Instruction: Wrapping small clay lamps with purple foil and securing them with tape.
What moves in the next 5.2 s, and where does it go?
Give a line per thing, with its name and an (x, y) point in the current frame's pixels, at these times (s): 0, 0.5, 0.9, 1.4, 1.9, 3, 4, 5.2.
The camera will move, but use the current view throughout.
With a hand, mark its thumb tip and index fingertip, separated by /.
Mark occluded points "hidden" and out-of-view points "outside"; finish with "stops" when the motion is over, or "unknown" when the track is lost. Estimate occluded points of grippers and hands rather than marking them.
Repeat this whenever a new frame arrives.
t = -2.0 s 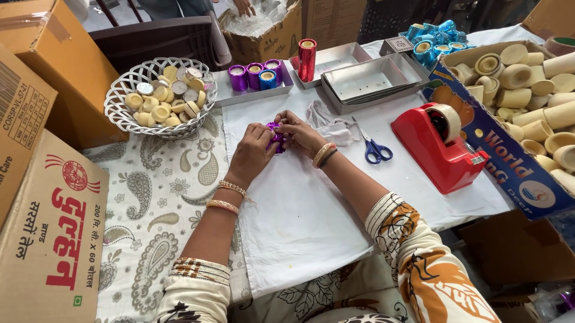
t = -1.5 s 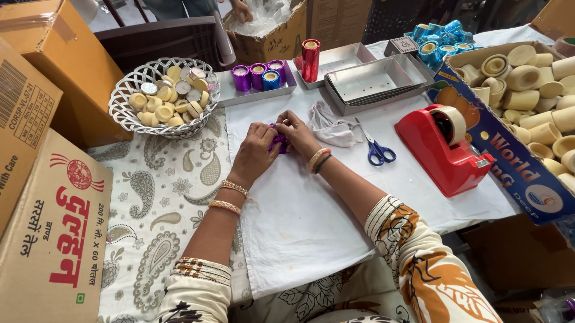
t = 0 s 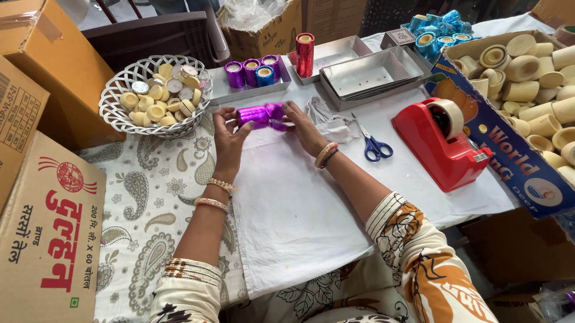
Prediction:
purple foil-wrapped lamp: (260, 116) (260, 126) (265, 131) (264, 131) (265, 134) (266, 133) (263, 135) (265, 141)
left hand: (252, 123)/(235, 111) (271, 139)/(254, 118) (267, 141)/(257, 118) (262, 129)/(249, 114) (261, 130)/(255, 119) (258, 123)/(252, 120) (257, 127)/(249, 112) (267, 150)/(265, 143)
right hand: (286, 105)/(276, 112) (282, 111)/(274, 98) (274, 126)/(272, 112) (274, 131)/(275, 115) (275, 132)/(275, 117) (270, 149)/(264, 117) (264, 139)/(264, 119) (277, 121)/(274, 115)

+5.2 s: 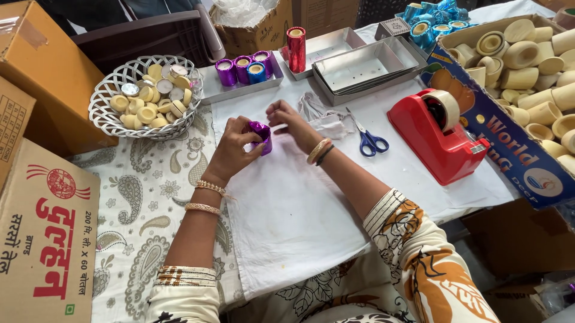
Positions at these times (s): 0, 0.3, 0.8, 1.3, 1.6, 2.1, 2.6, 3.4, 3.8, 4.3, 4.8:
left hand: (262, 147)/(261, 140) (263, 147)/(261, 141) (263, 146)/(260, 138) (267, 144)/(256, 128) (266, 145)/(260, 129) (264, 143)/(258, 126) (266, 142)/(255, 122) (263, 146)/(259, 132) (261, 147)/(256, 127) (260, 147)/(258, 135) (260, 145)/(258, 135)
right hand: (272, 117)/(269, 111) (268, 123)/(273, 121) (264, 129)/(267, 116) (264, 134)/(263, 124) (264, 134)/(266, 122) (267, 131)/(264, 120) (267, 133)/(265, 127) (261, 135)/(266, 129) (263, 134)/(265, 129) (265, 147)/(263, 133) (267, 144)/(263, 134)

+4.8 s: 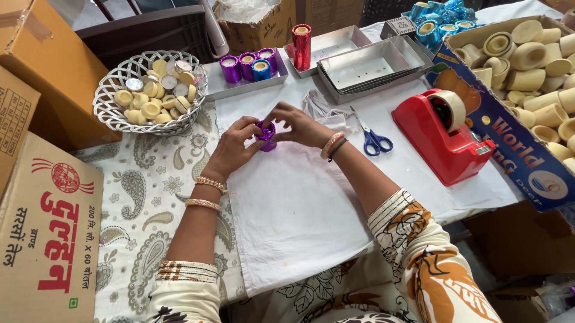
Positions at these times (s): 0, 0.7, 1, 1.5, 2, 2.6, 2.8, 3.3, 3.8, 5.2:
right hand: (271, 142)/(267, 132) (268, 141)/(269, 135) (270, 124)/(269, 120) (269, 139)/(269, 131) (269, 135)/(267, 125) (273, 137)/(270, 129) (272, 137)/(270, 130) (269, 133)/(264, 122) (417, 122)/(420, 115) (489, 140)/(491, 136)

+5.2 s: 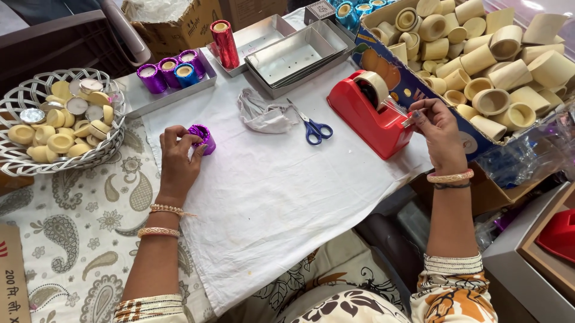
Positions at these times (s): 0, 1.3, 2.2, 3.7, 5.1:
piece of clear tape: (401, 113) (416, 132) (204, 131) hidden hidden
right hand: (414, 111)/(415, 108) (414, 133)/(429, 137) (205, 134)/(212, 123) (214, 148)/(210, 140) (200, 127)/(198, 126)

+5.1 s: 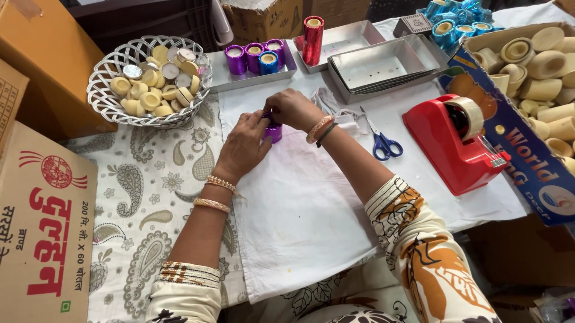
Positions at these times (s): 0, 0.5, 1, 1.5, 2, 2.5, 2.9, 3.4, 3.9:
right hand: (269, 115)/(267, 113) (270, 113)/(268, 106) (281, 131)/(272, 121) (275, 130)/(272, 121) (279, 131)/(269, 118) (278, 130)/(272, 122) (271, 108)/(268, 102) (270, 114)/(270, 108) (278, 98)/(277, 98)

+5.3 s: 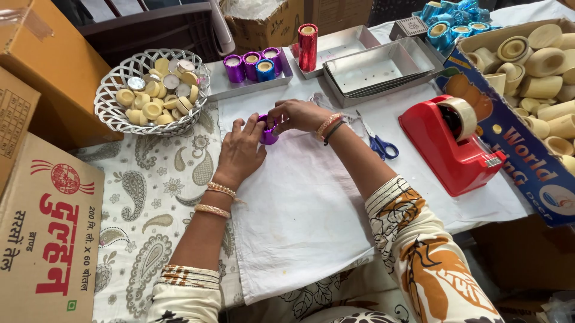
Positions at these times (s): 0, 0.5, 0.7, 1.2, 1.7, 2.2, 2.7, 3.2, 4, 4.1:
left hand: (261, 143)/(262, 121) (265, 119)/(263, 114) (265, 118)/(266, 116) (259, 121)/(263, 113) (274, 137)/(270, 130) (275, 136)/(271, 124) (274, 135)/(268, 129) (272, 134)/(270, 126) stops
right hand: (273, 134)/(268, 124) (275, 135)/(271, 128) (275, 135)/(274, 127) (282, 128)/(272, 115) (281, 134)/(272, 122) (280, 132)/(277, 124) (279, 127)/(276, 120) (280, 121)/(274, 116) (277, 128)/(275, 125) (281, 128)/(275, 124)

